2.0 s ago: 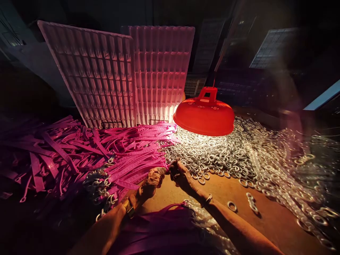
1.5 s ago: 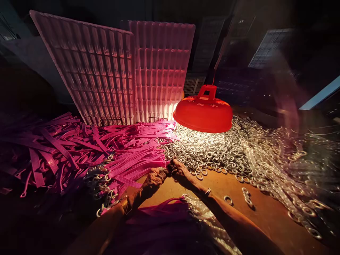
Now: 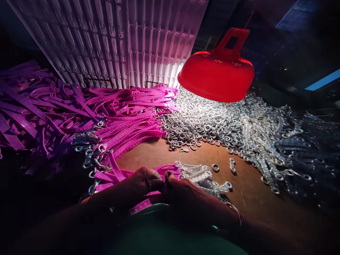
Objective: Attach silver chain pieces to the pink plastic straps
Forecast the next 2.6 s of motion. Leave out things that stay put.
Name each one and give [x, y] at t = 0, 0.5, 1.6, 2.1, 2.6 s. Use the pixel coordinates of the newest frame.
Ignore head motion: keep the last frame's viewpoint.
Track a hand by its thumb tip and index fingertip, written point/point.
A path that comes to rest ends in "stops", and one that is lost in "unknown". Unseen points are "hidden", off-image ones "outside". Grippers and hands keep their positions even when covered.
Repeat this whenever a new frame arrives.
pink plastic strap: [118, 171] [146, 170] [155, 184] [147, 181] hidden
small silver chain piece: [166, 178] [179, 166] hidden hidden hidden
right hand: [168, 192]/[170, 193] [180, 172]/[178, 179] unknown

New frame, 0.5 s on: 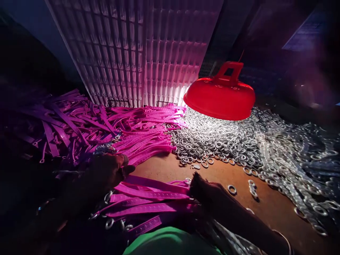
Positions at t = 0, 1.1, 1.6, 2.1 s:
pink plastic strap: [157, 184] [165, 201] [157, 197] hidden

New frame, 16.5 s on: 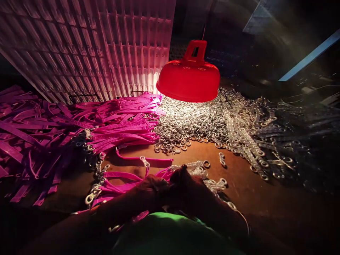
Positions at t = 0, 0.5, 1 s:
pink plastic strap: hidden [143, 207] [122, 207]

